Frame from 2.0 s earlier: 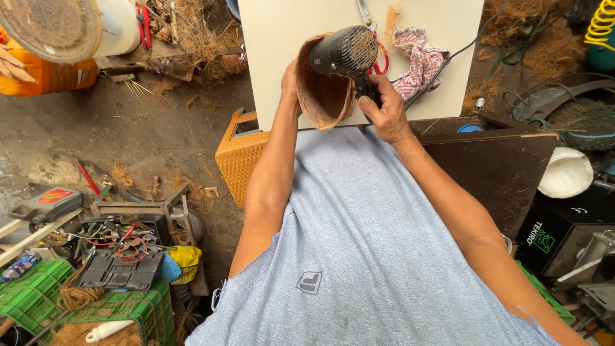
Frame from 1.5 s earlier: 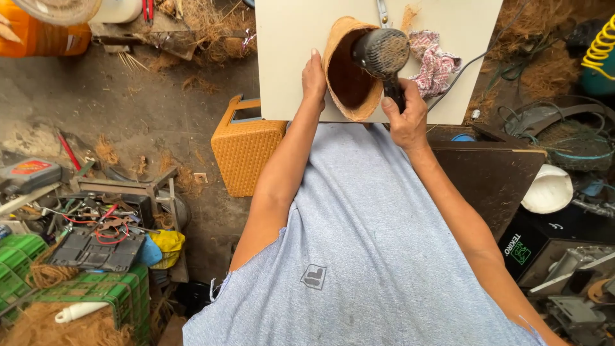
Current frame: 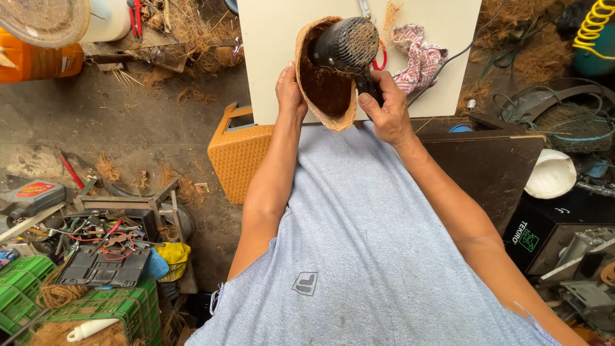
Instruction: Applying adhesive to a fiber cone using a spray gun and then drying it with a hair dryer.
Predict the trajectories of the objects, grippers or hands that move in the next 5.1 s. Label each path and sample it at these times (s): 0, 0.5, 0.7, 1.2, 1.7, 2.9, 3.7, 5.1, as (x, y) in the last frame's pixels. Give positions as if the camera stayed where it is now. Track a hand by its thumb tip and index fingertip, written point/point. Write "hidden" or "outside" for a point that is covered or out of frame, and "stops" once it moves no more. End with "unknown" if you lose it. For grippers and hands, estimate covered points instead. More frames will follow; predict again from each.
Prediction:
brown coconut fiber cone pot: (326, 75) (315, 71) (309, 75) (307, 75) (304, 73) (291, 54) (297, 49) (282, 34)
black hair dryer: (349, 48) (340, 48) (333, 55) (329, 53) (327, 71) (329, 64) (319, 46) (305, 33)
left hand: (292, 61)/(296, 64) (280, 61)/(285, 59) (269, 64)/(270, 57) (283, 71)/(275, 55) (294, 81)/(277, 59) (277, 64)/(264, 46) (284, 67)/(264, 43) (272, 48)/(255, 29)
right hand: (361, 95)/(364, 77) (354, 92)/(358, 76) (348, 95)/(352, 78) (346, 95)/(351, 81) (352, 109)/(354, 97) (347, 105)/(352, 89) (338, 90)/(346, 69) (328, 80)/(333, 62)

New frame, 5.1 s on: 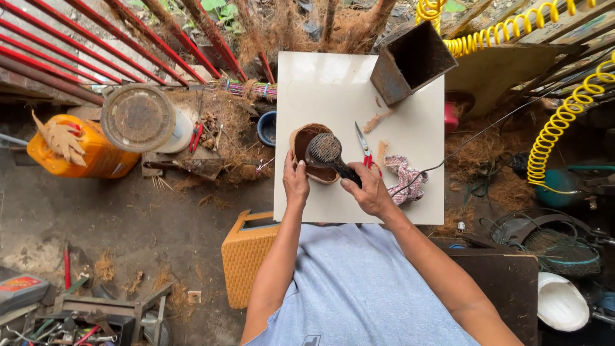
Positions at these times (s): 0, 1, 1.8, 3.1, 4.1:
brown coconut fiber cone pot: (311, 152) (310, 153) (306, 152) (302, 151) (300, 160)
black hair dryer: (327, 152) (328, 142) (319, 145) (318, 148) (306, 156)
left hand: (300, 162)/(289, 151) (299, 166)/(285, 153) (304, 164)/(286, 151) (291, 169)/(277, 152) (288, 176)/(274, 157)
right hand: (341, 181)/(344, 171) (342, 173)/(346, 165) (335, 173)/(339, 164) (337, 179)/(339, 168) (327, 183)/(327, 170)

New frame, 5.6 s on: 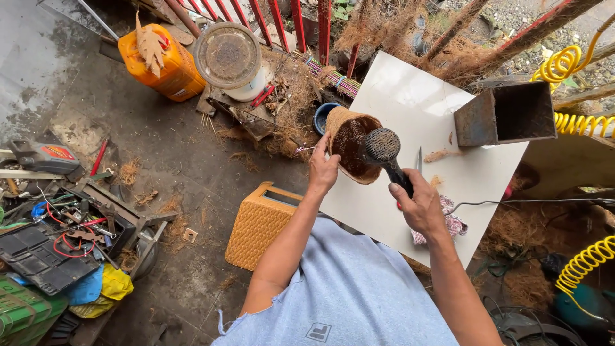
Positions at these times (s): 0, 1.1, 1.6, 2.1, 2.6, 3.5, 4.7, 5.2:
brown coconut fiber cone pot: (353, 143) (342, 116) (352, 130) (361, 126) (359, 117) (367, 123) (372, 121) (354, 144)
black hair dryer: (382, 149) (373, 137) (384, 128) (399, 115) (392, 129) (424, 124) (404, 155) (484, 148)
left hand: (336, 159)/(330, 132) (327, 142)/(314, 113) (333, 147)/(325, 119) (343, 144)/(336, 113) (337, 137)/(329, 105) (345, 143)/(337, 112) (348, 146)/(341, 116) (322, 155)/(322, 141)
right hand: (390, 186)/(396, 177) (390, 173)/(394, 160) (398, 166)/(404, 153) (408, 159)/(418, 144) (408, 168)/(415, 154) (424, 172)/(430, 156) (416, 198)/(422, 182) (490, 196)/(472, 182)

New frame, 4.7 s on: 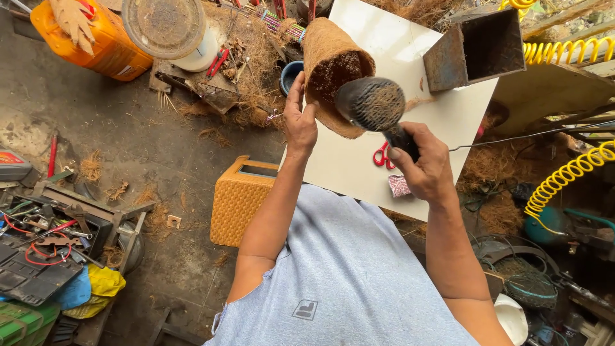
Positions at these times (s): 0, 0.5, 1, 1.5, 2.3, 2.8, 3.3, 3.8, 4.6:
brown coconut fiber cone pot: (336, 73) (322, 102) (310, 109) (317, 99) (307, 121) (306, 124) (331, 136) (321, 150) (322, 128)
black hair dryer: (373, 107) (455, 88) (441, 90) (435, 111) (441, 112) (437, 100) (425, 100) (404, 145) (408, 139)
left hand: (314, 105)/(301, 71) (290, 118)/(287, 104) (290, 123)/(289, 108) (294, 127)/(291, 111) (312, 134)/(312, 117) (317, 137)/(318, 118) (310, 150)/(311, 132) (283, 145)/(276, 141) (279, 136)/(283, 135)
right hand: (389, 152)/(394, 133) (465, 139)/(446, 126) (456, 133)/(436, 129) (448, 151)/(432, 146) (457, 150)/(433, 146) (448, 138)/(428, 134) (432, 137)/(416, 135) (413, 169)/(403, 170) (419, 177)/(409, 171)

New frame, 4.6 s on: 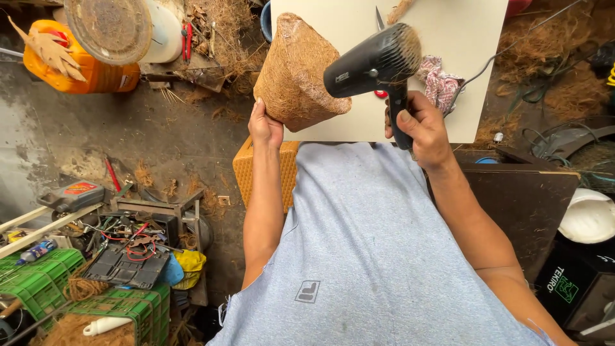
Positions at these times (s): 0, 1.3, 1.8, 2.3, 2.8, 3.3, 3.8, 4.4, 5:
brown coconut fiber cone pot: (300, 75) (309, 72) (310, 71) (314, 81) (313, 83) (306, 73) (306, 75) stops
black hair dryer: (377, 63) (390, 40) (389, 37) (380, 19) (397, 14) (407, 56) (395, 58) (392, 42) (390, 19)
left hand: (258, 100)/(262, 98) (270, 96)/(274, 93) (269, 96)/(272, 94) (270, 96)/(275, 90) (267, 102)/(273, 91) (263, 97)/(271, 86) (266, 100)/(271, 90) (290, 93)/(285, 83) (286, 95)/(282, 88)
right hand: (401, 107)/(390, 102) (401, 86)/(394, 86) (401, 84)/(395, 82) (398, 65)/(390, 66) (411, 57)/(406, 63) (423, 91)/(414, 94) (414, 96)/(404, 97) (406, 77)/(399, 82) (402, 54)/(395, 61)

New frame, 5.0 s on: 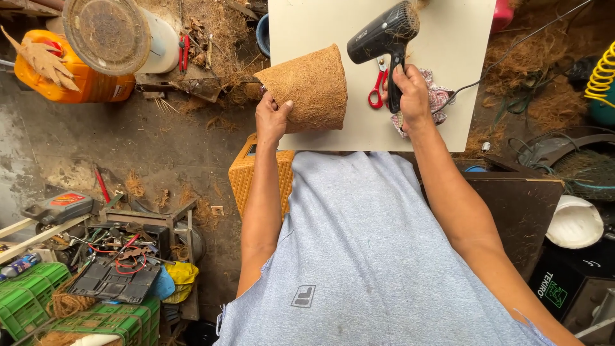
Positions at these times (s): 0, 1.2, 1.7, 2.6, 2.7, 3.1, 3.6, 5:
brown coconut fiber cone pot: (306, 89) (315, 88) (308, 79) (311, 81) (317, 89) (323, 103) (329, 105) (386, 79)
black hair dryer: (386, 35) (416, 29) (404, 71) (398, 79) (394, 75) (402, 35) (415, 26) outside
left hand: (285, 106)/(281, 99) (285, 108)/(283, 97) (270, 106)/(277, 89) (274, 109)/(282, 91) (278, 111)/(283, 92) (279, 119)/(281, 102) (286, 121)/(286, 112) (377, 96)/(369, 87)
right hand: (399, 67)/(392, 74) (427, 69)/(417, 73) (424, 103)/(412, 105) (419, 114)/(406, 115) (416, 111)/(404, 110) (418, 79)/(405, 80) (421, 76)/(426, 56) outside

